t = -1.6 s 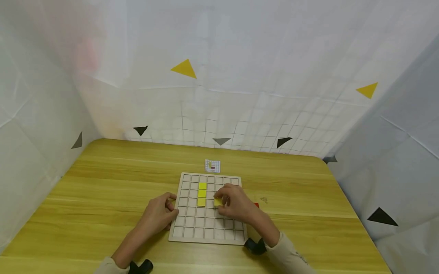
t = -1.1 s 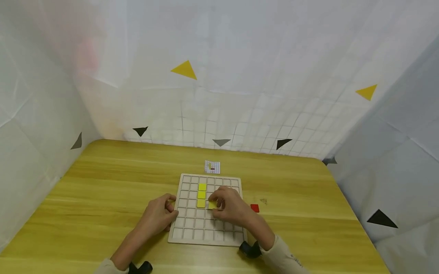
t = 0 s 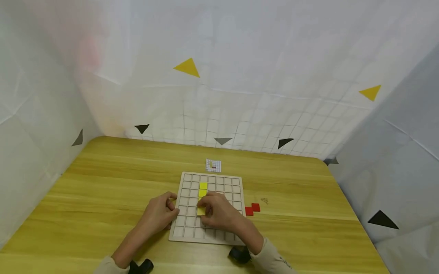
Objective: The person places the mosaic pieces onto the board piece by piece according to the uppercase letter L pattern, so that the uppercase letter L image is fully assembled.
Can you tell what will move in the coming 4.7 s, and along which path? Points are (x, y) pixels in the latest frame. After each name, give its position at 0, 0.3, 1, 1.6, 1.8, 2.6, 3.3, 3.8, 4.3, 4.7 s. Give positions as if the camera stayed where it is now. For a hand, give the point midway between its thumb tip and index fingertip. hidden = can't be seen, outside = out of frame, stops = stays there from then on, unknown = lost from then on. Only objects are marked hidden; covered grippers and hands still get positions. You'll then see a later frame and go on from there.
right hand: (203, 213) (203, 213) (204, 212) (205, 212) (207, 211) (226, 208) (244, 207) (251, 207) (257, 208) (260, 209)

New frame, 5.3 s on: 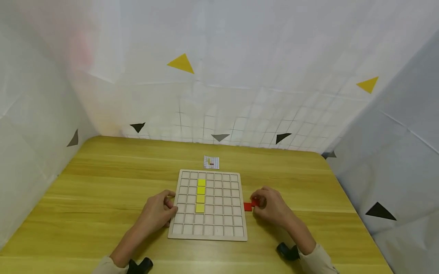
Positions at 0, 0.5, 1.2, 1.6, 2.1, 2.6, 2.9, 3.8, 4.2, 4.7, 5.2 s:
red square tile: (255, 202) (255, 202) (252, 201) (247, 201) (241, 201) (235, 201) (231, 202) (223, 204) (219, 205) (214, 206) (211, 207)
right hand: (258, 204) (258, 203) (254, 201) (249, 202) (243, 202) (237, 203) (233, 205) (225, 206) (221, 207) (216, 208) (212, 209)

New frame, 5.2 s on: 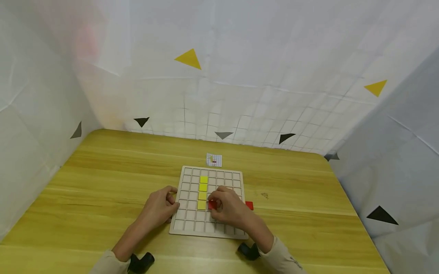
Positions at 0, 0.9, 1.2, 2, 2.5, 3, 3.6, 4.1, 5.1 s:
right hand: (214, 207) (215, 208) (221, 207) (238, 206) (247, 206) (250, 207) (253, 207) (253, 207) (246, 205)

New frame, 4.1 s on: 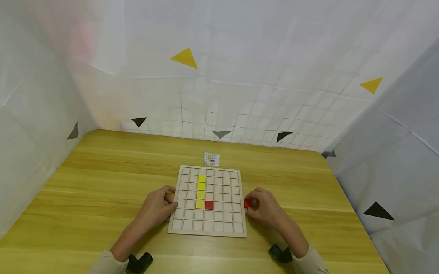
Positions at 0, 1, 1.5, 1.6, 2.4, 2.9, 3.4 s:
red square tile: (248, 203) (240, 201) (235, 201) (234, 201) (226, 202) (222, 204) (220, 204)
right hand: (252, 205) (244, 204) (238, 204) (237, 204) (229, 204) (225, 206) (222, 206)

